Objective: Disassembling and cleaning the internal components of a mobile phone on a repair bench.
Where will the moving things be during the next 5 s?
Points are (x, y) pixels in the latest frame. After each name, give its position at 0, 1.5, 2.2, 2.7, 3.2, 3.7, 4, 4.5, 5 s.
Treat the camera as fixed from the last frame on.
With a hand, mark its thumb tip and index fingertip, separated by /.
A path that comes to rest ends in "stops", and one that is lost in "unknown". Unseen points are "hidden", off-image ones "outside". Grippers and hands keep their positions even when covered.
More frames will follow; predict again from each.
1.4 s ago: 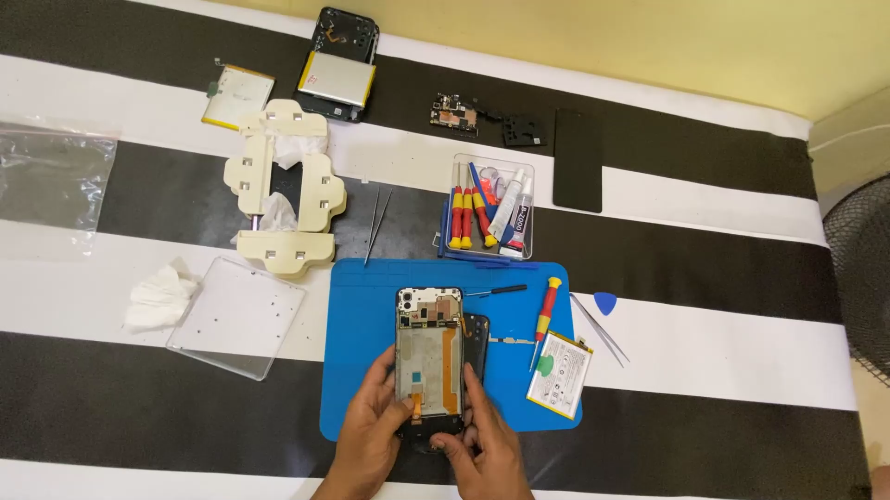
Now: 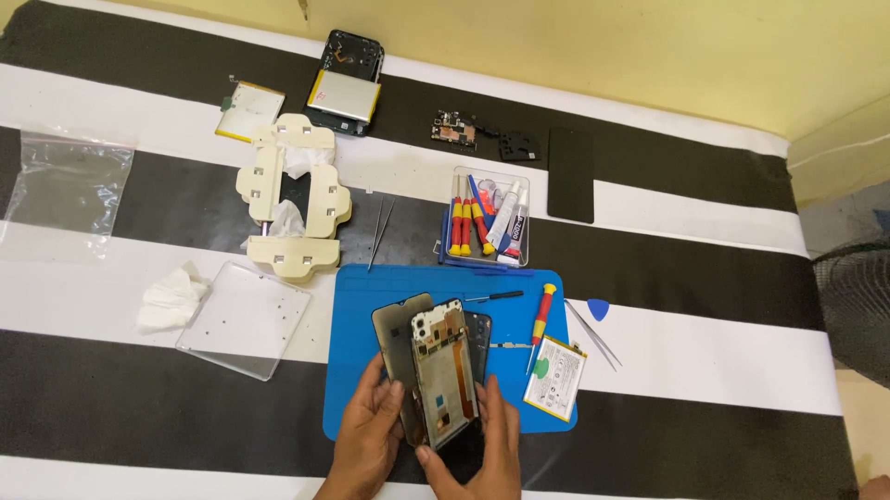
phone midframe with circuit board: (449, 386) (465, 370) (451, 376) (448, 374) (448, 377) (455, 372) stops
phone display panel with metallic back: (402, 361) (373, 369) (403, 363) (411, 369) (406, 370) (413, 376) stops
left hand: (398, 381)/(393, 346) (364, 375)/(347, 331) (415, 385)/(385, 337) (420, 400)/(410, 358) stops
right hand: (421, 441)/(497, 374) (443, 415)/(502, 364) (424, 431)/(485, 375) (422, 425)/(483, 373) (415, 429)/(481, 379) (423, 419)/(483, 378) stops

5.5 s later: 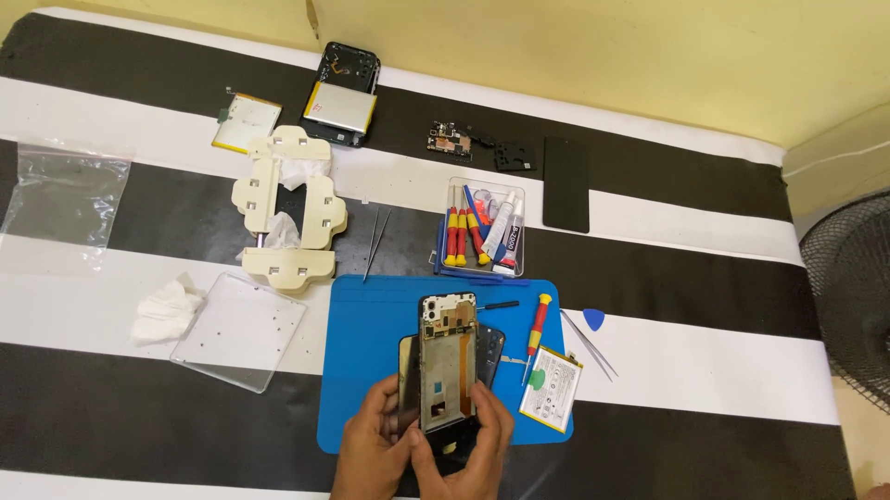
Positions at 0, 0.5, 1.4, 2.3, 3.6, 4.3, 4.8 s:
phone midframe with circuit board: (448, 382) (436, 384) (433, 378) (447, 387) (417, 422) stops
left hand: (422, 415)/(406, 373) (402, 405)/(405, 364) (398, 398)/(403, 365) (429, 409)/(423, 370) (395, 386)/(389, 369) stops
right hand: (418, 427)/(475, 387) (412, 432)/(468, 389) (430, 444)/(423, 416) (441, 384)/(436, 371) (427, 410)/(426, 404) (426, 407)/(428, 355) (407, 443)/(411, 439)

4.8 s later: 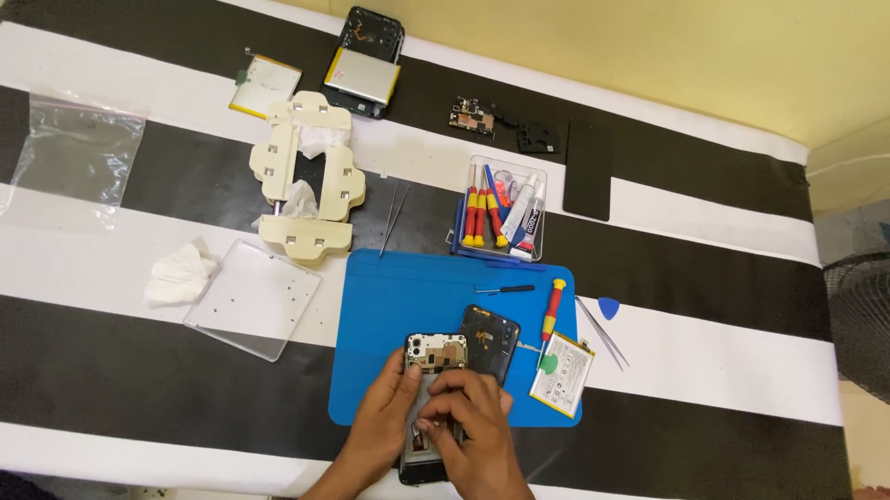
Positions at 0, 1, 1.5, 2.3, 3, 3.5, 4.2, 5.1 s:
left hand: (417, 366)/(437, 351) (433, 395)/(433, 346) (427, 398)/(417, 348) (425, 385)/(409, 353) (420, 384)/(424, 354) (423, 389)/(431, 365) (426, 390)/(437, 370) (424, 393)/(421, 407)
right hand: (421, 419)/(425, 415) (434, 387)/(435, 383) (436, 382)/(440, 378) (436, 382)/(479, 341) (433, 379)/(449, 343) (435, 382)/(453, 339) (436, 388)/(460, 338) (434, 387)/(452, 344)

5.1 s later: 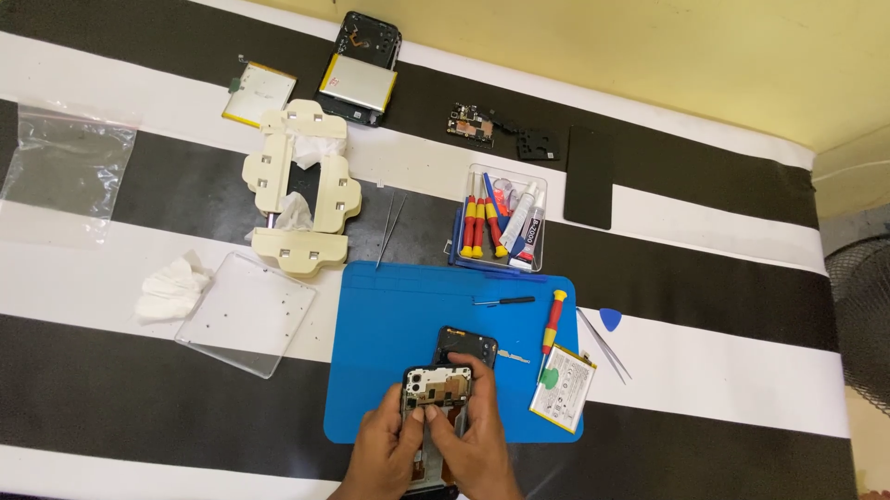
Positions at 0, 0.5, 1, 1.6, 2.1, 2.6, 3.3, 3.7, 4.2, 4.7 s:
left hand: (422, 406)/(419, 420) (422, 405)/(433, 391) (416, 401)/(428, 398) (423, 406)/(436, 396) (413, 406)/(423, 379) (428, 415)/(434, 403) (420, 403)/(429, 375) (418, 401)/(429, 376) (417, 403)/(426, 391) (393, 374)/(385, 361)
right hand: (431, 403)/(450, 357) (432, 401)/(452, 351) (431, 402)/(453, 348) (435, 402)/(451, 358) (431, 401)/(448, 354) (432, 405)/(446, 365) (433, 406)/(440, 353) (433, 402)/(439, 357) (430, 404)/(435, 363) (498, 400)/(498, 369)

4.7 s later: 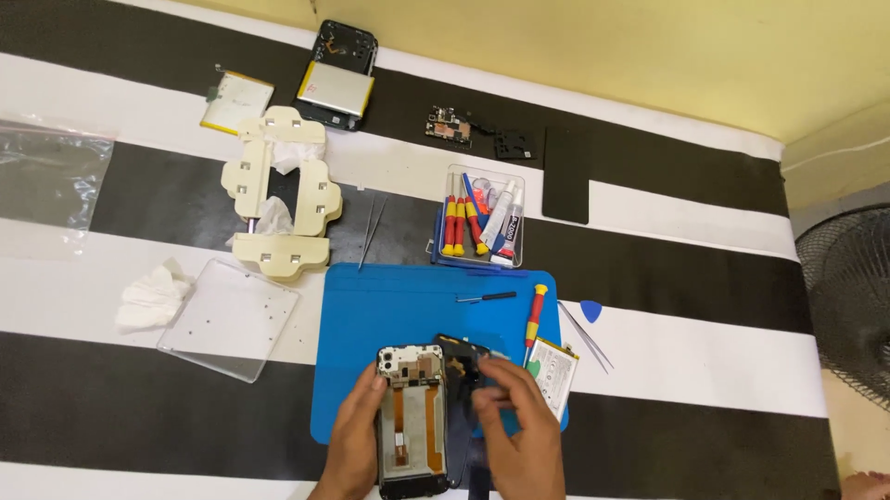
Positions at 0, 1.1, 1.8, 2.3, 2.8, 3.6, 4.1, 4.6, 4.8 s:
phone midframe with circuit board: (412, 421) (412, 397) (393, 409) (385, 408) (385, 398) (383, 395) (382, 394) (390, 408) (391, 396)
crumpled white tissue: (152, 299) hidden (432, 407) (417, 413) (398, 408) (389, 410) (391, 408) (434, 413) (399, 414)
left hand: (377, 373)/(370, 362) (346, 356)/(368, 334) (340, 366)/(389, 339) (333, 373)/(385, 343) (334, 378)/(389, 344) (332, 379)/(387, 343) (339, 387)/(383, 345) (334, 378)/(392, 344) (336, 380)/(395, 345)
right hand: (481, 393)/(480, 363) (132, 318)/(140, 268) (444, 403)/(441, 379) (402, 410)/(406, 396) (387, 408)/(390, 389) (397, 408)/(382, 395) (388, 420)/(380, 396) (426, 412)/(418, 397) (401, 412)/(388, 399)

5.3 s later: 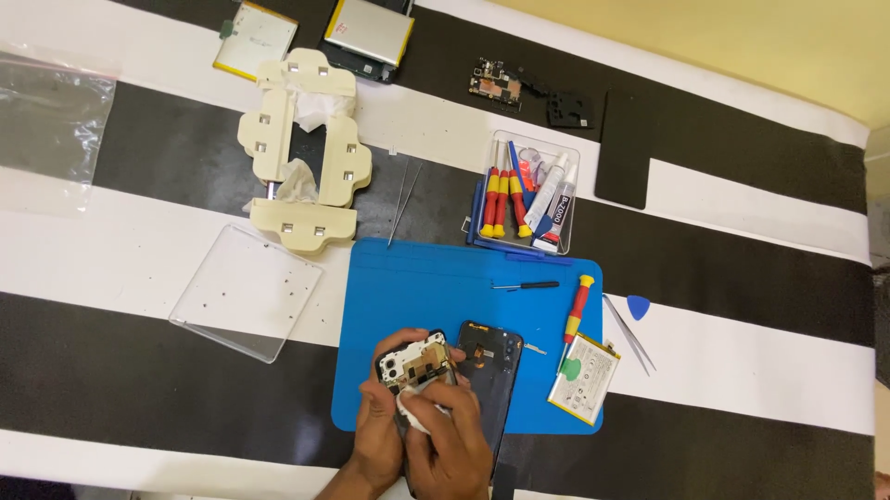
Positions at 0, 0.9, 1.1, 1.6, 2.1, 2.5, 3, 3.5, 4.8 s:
phone midframe with circuit board: (423, 394) (424, 407) (422, 406) (420, 410) (423, 415) stops
crumpled white tissue: (414, 411) (455, 395) (453, 392) (449, 391) (450, 392) (451, 393) (460, 394) (459, 395) (520, 378)
left hand: (370, 383)/(424, 339) (377, 382)/(423, 335) (376, 380)/(422, 335) (388, 387)/(424, 336) (389, 385)/(424, 336) (387, 386)/(427, 335) (389, 383)/(423, 338) (393, 388)/(426, 337) (404, 360)/(436, 331)
right hand: (419, 411)/(407, 398) (453, 391)/(448, 372) (451, 391)/(448, 370) (448, 397)/(445, 374) (452, 396)/(445, 374) (450, 398)/(446, 376) (457, 393)/(452, 372) (459, 395)/(452, 372) (511, 388)/(521, 356)

